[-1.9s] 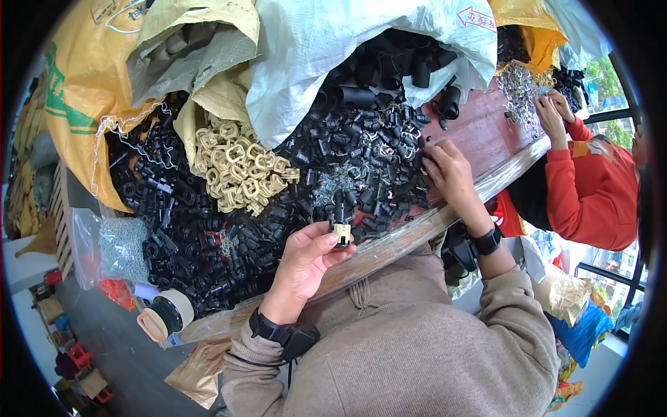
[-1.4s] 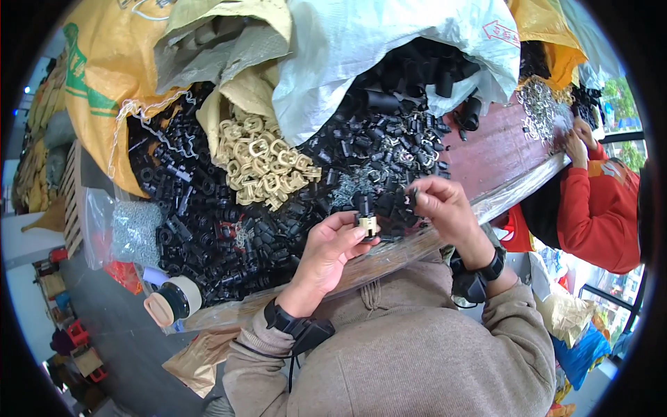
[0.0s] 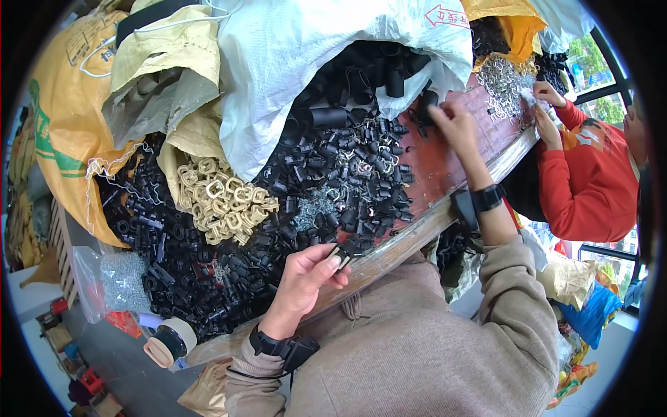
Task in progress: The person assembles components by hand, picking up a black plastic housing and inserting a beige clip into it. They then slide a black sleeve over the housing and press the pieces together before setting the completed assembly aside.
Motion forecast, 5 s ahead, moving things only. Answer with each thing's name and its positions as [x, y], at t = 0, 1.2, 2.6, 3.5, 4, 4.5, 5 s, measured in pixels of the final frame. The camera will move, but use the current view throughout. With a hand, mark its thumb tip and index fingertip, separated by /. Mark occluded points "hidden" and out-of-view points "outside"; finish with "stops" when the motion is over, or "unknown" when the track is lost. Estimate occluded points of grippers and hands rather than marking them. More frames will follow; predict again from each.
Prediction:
black cylindrical sleeve: [427, 105] [370, 240] [375, 266] hidden hidden hidden hidden
black plastic housing: hidden hidden hidden hidden hidden [238, 297] [233, 278]
left hand: [333, 259]/[344, 249] [333, 253]/[337, 238] [349, 258]/[345, 239] [237, 286]/[228, 275] [231, 292]/[233, 277] [241, 301]/[237, 284] [233, 288]/[218, 262]
right hand: [439, 108]/[445, 111] [376, 263]/[354, 222] [384, 297]/[347, 255] [398, 213]/[396, 206] [379, 194]/[379, 188] [384, 193]/[384, 191] [381, 194]/[384, 194]

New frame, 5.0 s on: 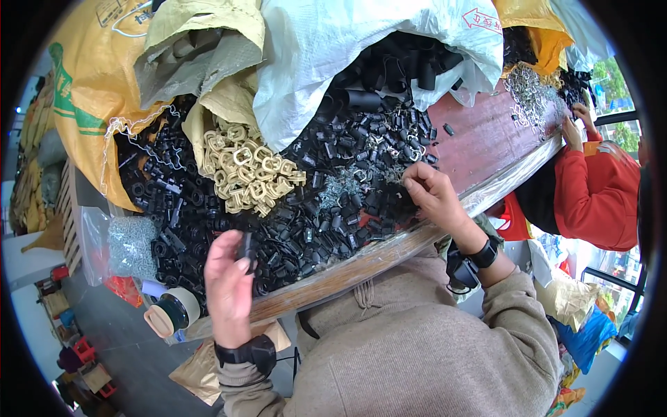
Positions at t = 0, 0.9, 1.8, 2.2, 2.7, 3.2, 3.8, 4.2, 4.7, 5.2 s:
black plastic housing: [247, 251] [351, 221] [362, 231] [363, 225] [365, 219] [353, 216] [346, 218] [350, 218] [357, 214] [375, 201]
silver metal clip: hidden hidden hidden hidden hidden hidden hidden hidden [408, 148] [413, 171]
left hand: [246, 261]/[234, 233] [338, 222]/[349, 206] [356, 239]/[367, 226] [356, 232]/[365, 222] [354, 225]/[365, 217] [347, 225]/[357, 216] [336, 222]/[347, 213] [341, 223]/[351, 214] [344, 219]/[356, 211] [364, 205]/[377, 198]
right hand: [405, 181]/[407, 183] [365, 227]/[366, 221] [372, 247]/[376, 238] [414, 162]/[419, 152] [410, 162]/[414, 154] [402, 160]/[407, 147] [397, 167]/[399, 153] [403, 166]/[402, 151] [418, 154]/[414, 148] [420, 160]/[415, 158]

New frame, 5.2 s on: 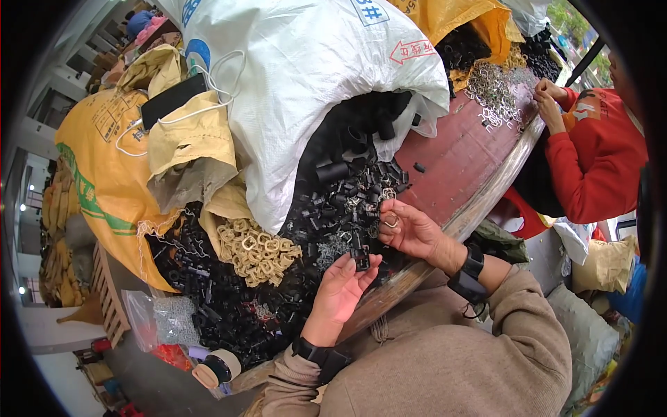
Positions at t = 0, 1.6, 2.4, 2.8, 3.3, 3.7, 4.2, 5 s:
silver metal clip: [390, 220] [373, 253] [373, 256] hidden hidden hidden hidden [380, 264]
right hand: [394, 209]/[389, 209] [377, 244]/[367, 235] [380, 252]/[384, 252] [382, 269]/[373, 258] [376, 279]/[369, 264] [376, 282]/[369, 263] [379, 279]/[370, 263] [388, 263]/[387, 249]

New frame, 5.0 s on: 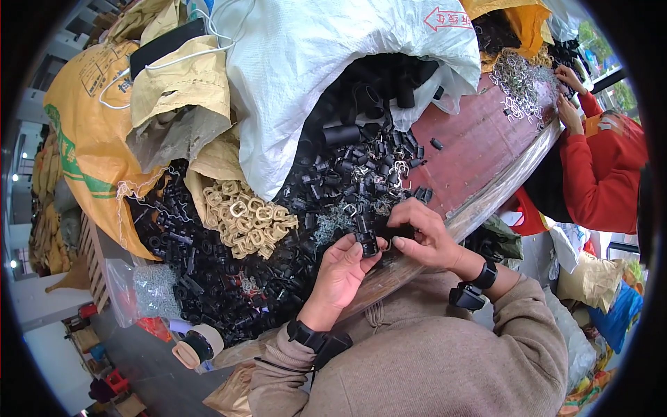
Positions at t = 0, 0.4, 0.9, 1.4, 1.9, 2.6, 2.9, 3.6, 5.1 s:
black plastic housing: [366, 239] [363, 239] [373, 241] [373, 241] [337, 255] [293, 250] [334, 242] [360, 242] [358, 241]
beige plastic clip: hidden hidden hidden hidden hidden [309, 234] [327, 236] [375, 242] [360, 247]
left hand: [357, 245]/[370, 232] [355, 246]/[366, 236] [362, 246]/[372, 238] [366, 248]/[378, 238] [328, 260]/[341, 247] [287, 260]/[295, 244] [324, 253]/[334, 239] [351, 251]/[361, 239] [347, 246]/[360, 234]
right hand: [395, 245]/[395, 229] [392, 242]/[396, 240] [385, 247]/[390, 241] [387, 252]/[388, 244] [373, 245]/[374, 235] [319, 238]/[319, 230] [352, 251]/[354, 243] [382, 243]/[379, 241] [430, 195]/[429, 187]

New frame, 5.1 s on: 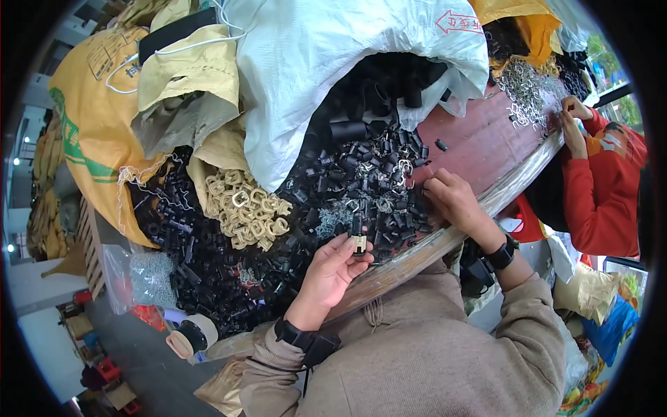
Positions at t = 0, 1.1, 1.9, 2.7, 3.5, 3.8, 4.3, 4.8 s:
black plastic housing: [357, 238] [366, 248] [367, 245] [361, 255] [334, 237] [355, 254] [352, 254] [342, 251]
beige plastic clip: [359, 244] [366, 253] [368, 250] [360, 257] [331, 244] [349, 253] [353, 252] hidden
black cylindrical sleeve: [348, 130] [348, 130] [348, 130] [348, 130] [386, 183] [383, 243] [379, 252] [371, 254]
left hand: [346, 242]/[360, 231] [358, 249]/[367, 237] unknown
right hand: [430, 195]/[430, 187] [372, 250]/[369, 237] [376, 246]/[377, 236] [367, 253]/[369, 240] [381, 199]/[369, 161] [383, 263]/[366, 228] [376, 272]/[364, 242] [363, 274]/[356, 241]

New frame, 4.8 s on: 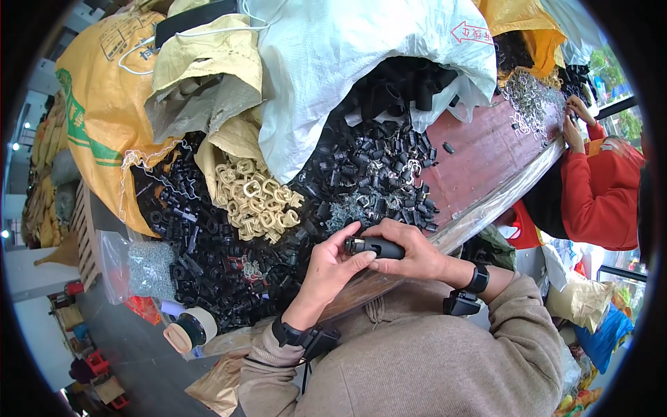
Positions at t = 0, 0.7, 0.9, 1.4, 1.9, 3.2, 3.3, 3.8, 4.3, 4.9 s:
black plastic housing: [354, 245] [362, 248] [362, 245] [370, 239] [375, 244] hidden hidden hidden hidden hidden
black cylindrical sleeve: [382, 248] [388, 261] [390, 258] [397, 251] [399, 253] hidden hidden hidden hidden hidden
black plastic housing: hidden hidden hidden hidden hidden [233, 263] [224, 273] [302, 270] [317, 254] [332, 236]
left hand: [370, 251]/[361, 225] [377, 260]/[353, 212] [377, 261]/[355, 213] [380, 256]/[369, 219] [378, 252]/[362, 218] [240, 261]/[231, 250] [238, 267]/[231, 255] [307, 275]/[309, 256] [335, 250]/[331, 245] [349, 233]/[343, 228]
right hand: [375, 267]/[368, 236] [400, 283]/[360, 227] [408, 275]/[357, 224] [420, 232]/[364, 216] [422, 231]/[373, 226] [420, 251]/[417, 242] [401, 238]/[400, 230] [358, 225]/[361, 217] [347, 245]/[349, 249] [367, 238]/[366, 241]

